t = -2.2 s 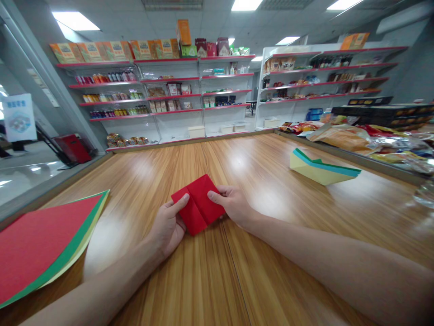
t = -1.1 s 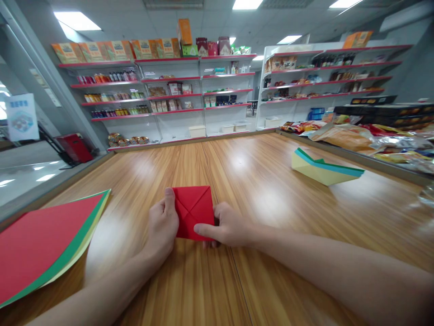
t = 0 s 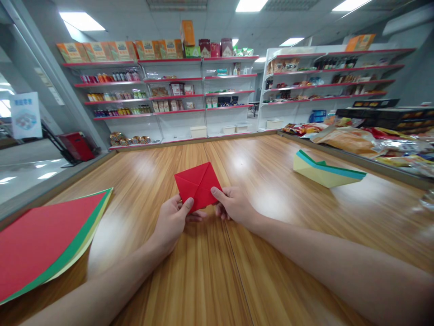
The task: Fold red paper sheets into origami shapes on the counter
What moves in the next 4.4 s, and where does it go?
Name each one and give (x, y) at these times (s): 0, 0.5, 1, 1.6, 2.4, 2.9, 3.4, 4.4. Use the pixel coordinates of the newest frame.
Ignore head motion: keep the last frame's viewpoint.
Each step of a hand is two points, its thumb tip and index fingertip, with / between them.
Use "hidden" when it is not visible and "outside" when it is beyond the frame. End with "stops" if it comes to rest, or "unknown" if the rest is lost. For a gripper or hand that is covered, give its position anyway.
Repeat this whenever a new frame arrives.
folded red origami paper: (199, 187) (198, 185) (195, 185) (187, 193) (210, 191) (203, 197) (203, 182) (215, 215)
left hand: (199, 198)/(198, 196) (198, 197)/(197, 197) (194, 193)/(193, 195) (187, 192)/(186, 186) (197, 194)/(199, 189) (194, 197)/(192, 188) (196, 195)/(194, 200) (206, 206)/(215, 197)
right hand: (212, 187)/(215, 205) (211, 192)/(216, 207) (207, 200)/(211, 214) (205, 204)/(198, 203) (212, 191)/(209, 197) (222, 184)/(219, 172) (211, 193)/(213, 208) (226, 225)/(207, 225)

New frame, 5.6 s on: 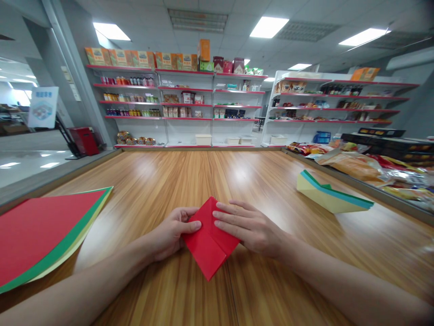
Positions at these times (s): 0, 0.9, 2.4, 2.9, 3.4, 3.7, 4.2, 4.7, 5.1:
folded red origami paper: (211, 237) (214, 218) (219, 209) (218, 212) (219, 209) (220, 208) (224, 205) stops
left hand: (205, 226)/(216, 213) (206, 233)/(212, 216) (207, 217)/(206, 220) (209, 223)/(206, 224) (208, 217)/(197, 218) (207, 219)/(199, 222) (207, 216)/(192, 210) (201, 218)/(198, 221) (210, 223)/(211, 220)
right hand: (232, 233)/(217, 228) (231, 218)/(225, 212) (227, 215)/(217, 215) (226, 225)/(213, 224) (226, 221)/(214, 218) (228, 221)/(214, 218) (230, 221)/(219, 213) (230, 223)/(219, 219) (230, 224)/(218, 218)

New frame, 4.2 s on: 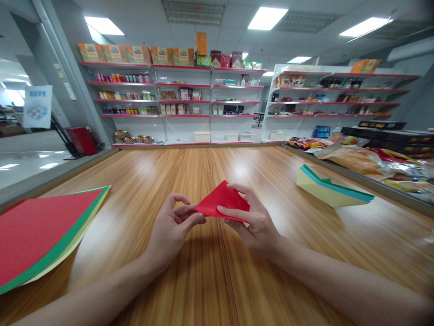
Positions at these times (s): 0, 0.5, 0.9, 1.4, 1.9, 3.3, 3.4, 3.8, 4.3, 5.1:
folded red origami paper: (223, 202) (223, 205) (224, 205) (218, 213) (218, 208) (210, 222) (210, 223) (206, 225) stops
left hand: (206, 213)/(190, 207) (200, 215)/(196, 218) (208, 220)/(210, 217) (207, 223)/(208, 233) (214, 229)/(213, 221) (213, 222)/(218, 234) (213, 222)/(215, 241) (208, 217)/(209, 242) (207, 214)/(209, 228) (214, 226)/(213, 240)
right hand: (229, 217)/(217, 210) (229, 219)/(218, 216) (229, 221)/(217, 215) (227, 222)/(215, 220) (221, 228)/(213, 220) (224, 225)/(225, 232) (224, 228)/(228, 233) (225, 227)/(227, 234) (230, 215)/(219, 207) (229, 220)/(230, 218)

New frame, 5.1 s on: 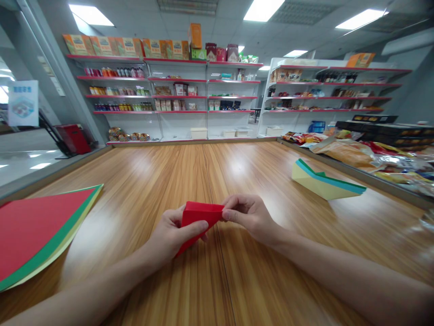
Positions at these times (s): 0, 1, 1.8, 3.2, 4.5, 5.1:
folded red origami paper: (199, 220) (202, 224) (201, 224) (199, 230) (201, 230) (202, 232)
left hand: (208, 222)/(208, 235) (206, 223)/(213, 228) (205, 221)/(213, 219) (201, 211)/(210, 228) (205, 211)/(210, 238) (206, 212)/(211, 240)
right hand: (224, 215)/(224, 213) (218, 219)/(218, 228) (219, 217)/(218, 230) (222, 212)/(227, 231) (225, 205)/(235, 239) (224, 203)/(239, 236)

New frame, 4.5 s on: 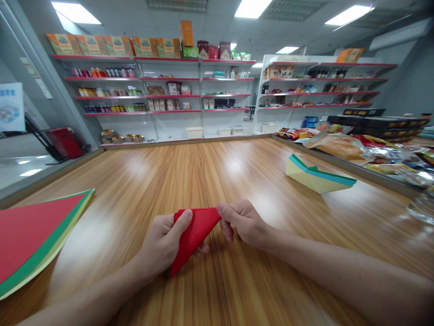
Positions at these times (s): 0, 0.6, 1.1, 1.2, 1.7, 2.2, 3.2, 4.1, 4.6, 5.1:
folded red origami paper: (194, 231) (195, 233) (195, 233) (195, 233) (195, 235) (195, 237) (205, 256) (208, 256) stops
left hand: (197, 212)/(204, 239) (198, 213)/(205, 240) (197, 214)/(204, 242) (198, 214)/(205, 242) (200, 214)/(206, 242) (198, 214)/(202, 246) (205, 240)/(193, 264) (204, 241)/(201, 272) (203, 229)/(199, 271) (206, 235)/(199, 273)
right hand: (218, 205)/(229, 238) (216, 203)/(233, 235) (212, 215)/(225, 243) (212, 212)/(226, 242) (216, 205)/(231, 239) (216, 206)/(230, 246) (215, 211)/(234, 244) (211, 214)/(226, 248) (213, 210)/(225, 245) (210, 225)/(223, 254)

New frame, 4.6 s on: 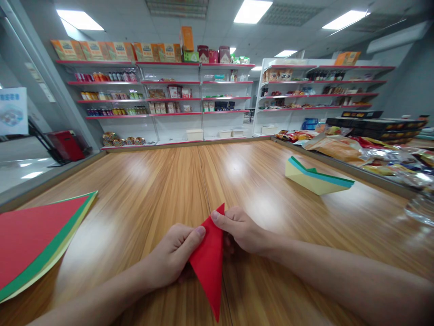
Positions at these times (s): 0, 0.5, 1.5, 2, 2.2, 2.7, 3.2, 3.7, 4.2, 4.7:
folded red origami paper: (210, 254) (210, 254) (210, 249) (213, 246) (211, 245) (210, 241) (212, 249) (213, 251) (214, 242) (209, 233)
left hand: (205, 229)/(200, 270) (207, 235)/(201, 273) (206, 233)/(202, 264) (208, 230)/(206, 258) (207, 231)/(208, 259) (209, 231)/(210, 252) (211, 239)/(207, 263) (212, 239)/(206, 265) (209, 233)/(206, 257) (204, 230)/(203, 249)
right hand: (214, 211)/(226, 245) (211, 226)/(224, 254) (211, 220)/(223, 250) (212, 221)/(233, 243) (215, 209)/(224, 245) (209, 225)/(224, 251) (213, 216)/(232, 238) (221, 200)/(228, 232) (215, 208)/(227, 236) (205, 233)/(227, 248)

